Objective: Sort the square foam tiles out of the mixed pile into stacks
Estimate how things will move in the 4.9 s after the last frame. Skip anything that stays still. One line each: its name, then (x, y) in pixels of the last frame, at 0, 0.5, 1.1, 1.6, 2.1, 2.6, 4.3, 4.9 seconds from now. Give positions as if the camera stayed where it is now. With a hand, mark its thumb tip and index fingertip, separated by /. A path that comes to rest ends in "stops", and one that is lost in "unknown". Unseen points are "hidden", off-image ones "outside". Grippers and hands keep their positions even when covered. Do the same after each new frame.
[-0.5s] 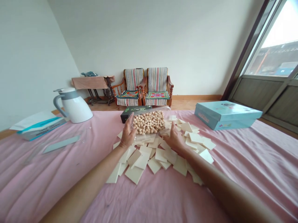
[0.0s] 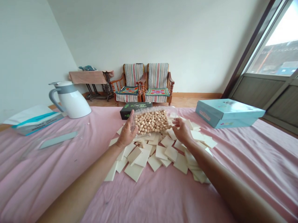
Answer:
clear plastic container: (154, 121) (154, 120) (155, 119) (153, 118) (154, 117) (156, 115) (113, 100) (106, 106)
bunch of wooden beads: (152, 123) (152, 127) (155, 134) (145, 141) stops
left hand: (138, 128)/(132, 111) (139, 127)/(132, 112) (139, 127)/(132, 112) (135, 125)/(132, 112) (134, 124)/(132, 112) (134, 125)/(132, 112) (109, 119)/(96, 113) unknown
right hand: (174, 127)/(173, 120) (177, 128)/(174, 125) (177, 129)/(174, 127) (155, 154)/(153, 155) (126, 189)/(123, 191) (166, 133)/(163, 132) (164, 137)/(161, 135) (164, 138)/(160, 137)

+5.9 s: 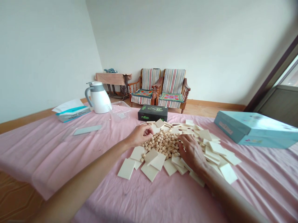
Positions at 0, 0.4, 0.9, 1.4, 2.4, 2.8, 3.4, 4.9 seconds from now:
bunch of wooden beads: (163, 144) (163, 144) (163, 144) (167, 142) (174, 150) (171, 150) (171, 152) (165, 151)
pile of square foam tiles: (176, 155) (176, 155) (174, 155) (173, 155) (176, 159) (174, 159) (173, 160) (164, 144)
left hand: (151, 136)/(153, 134) (151, 131)/(150, 135) (149, 123)/(150, 119) (154, 126)/(154, 124) (164, 142)/(168, 135) (153, 140)/(160, 135) (147, 141)/(152, 138) (145, 113)/(144, 114)
right hand: (181, 142)/(177, 141) (181, 142)/(177, 141) (179, 142)/(176, 139) (156, 148)/(154, 137) (192, 149)/(187, 141) (188, 148)/(181, 144) (198, 143)/(194, 146) (164, 116)/(165, 118)

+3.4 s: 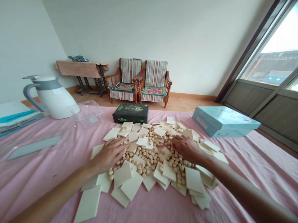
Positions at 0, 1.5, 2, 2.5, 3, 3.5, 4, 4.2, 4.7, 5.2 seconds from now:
pile of square foam tiles: (154, 167) (148, 158) stops
black box lid with green print: (131, 112) (132, 113) (132, 113) (132, 111) (132, 110) (132, 109) (132, 109) (132, 108) (133, 109) (131, 104)
left hand: (123, 151)/(130, 146) (121, 116)/(121, 117) unknown
right hand: (177, 145)/(174, 149) (144, 117)/(145, 119) (145, 120)/(146, 121) (145, 109)/(145, 115) (144, 113)/(147, 112) (145, 113)/(147, 111) (146, 108)/(150, 109) (147, 106)/(150, 107) (146, 108)/(148, 111) (145, 103)/(146, 104)

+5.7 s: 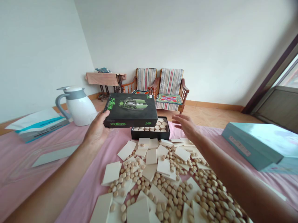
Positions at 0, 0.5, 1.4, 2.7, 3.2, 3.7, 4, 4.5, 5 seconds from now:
black box lid with green print: (131, 109) (149, 121) (210, 116) (213, 131) stops
black box base with white interior: (151, 129) (151, 129) (151, 129) (152, 127) (159, 126) (166, 124) (175, 132) (179, 135) (178, 134)
bunch of round cream discs: (153, 126) (153, 126) (153, 126) (153, 126) (159, 126) (166, 125) (176, 132) (178, 138) (176, 151)
left hand: (111, 111)/(111, 107) (122, 120)/(123, 106) (130, 125)/(128, 122) (134, 124)/(135, 127) unknown
right hand: (171, 115)/(171, 117) (180, 110)/(178, 104) (209, 120)/(208, 116) (180, 127)/(179, 129) unknown

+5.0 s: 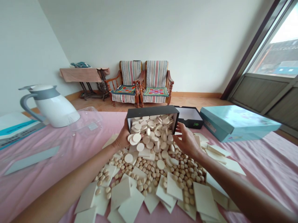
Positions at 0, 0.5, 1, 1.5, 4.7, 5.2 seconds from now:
black box base with white interior: (152, 121) (153, 121) (152, 121) (147, 124) (145, 116) (145, 116)
bunch of round cream discs: (151, 136) (151, 143) (152, 148) (151, 152) (151, 152) (141, 166)
left hand: (143, 136)/(135, 116) (137, 133)/(135, 119) (136, 136)/(128, 123) (131, 141)/(118, 123) (134, 108)/(131, 108) (156, 159)/(160, 139)
right hand: (174, 135)/(174, 124) (175, 136)/(175, 126) (176, 137)/(173, 129) (171, 129)/(167, 127) (181, 145)/(174, 141) (160, 142)/(163, 124)

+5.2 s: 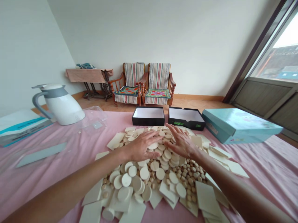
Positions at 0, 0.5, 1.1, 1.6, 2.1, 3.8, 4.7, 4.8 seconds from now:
bunch of wooden beads: (163, 177) (158, 181) (158, 174) (152, 166) (150, 164) (154, 178) (152, 175) (152, 175)
pile of square foam tiles: (163, 185) (160, 188) (166, 188) (163, 179) (163, 177) stops
bunch of round cream discs: (145, 164) (144, 164) (155, 155) (149, 151) (147, 149) (141, 162) (144, 164) (144, 165)
left hand: (160, 157)/(164, 138) (136, 157)/(139, 146) (150, 203)/(159, 160) (175, 222)/(200, 190) (179, 202)/(192, 179) (137, 135)/(132, 132) (140, 152)/(148, 136) (142, 154)/(149, 135)
right hand: (164, 141)/(166, 124) (161, 155)/(155, 143) (198, 145)/(193, 132) (227, 188)/(218, 148) (198, 164)/(196, 136) (180, 134)/(183, 130) (176, 151)/(167, 128) (175, 152)/(166, 128)

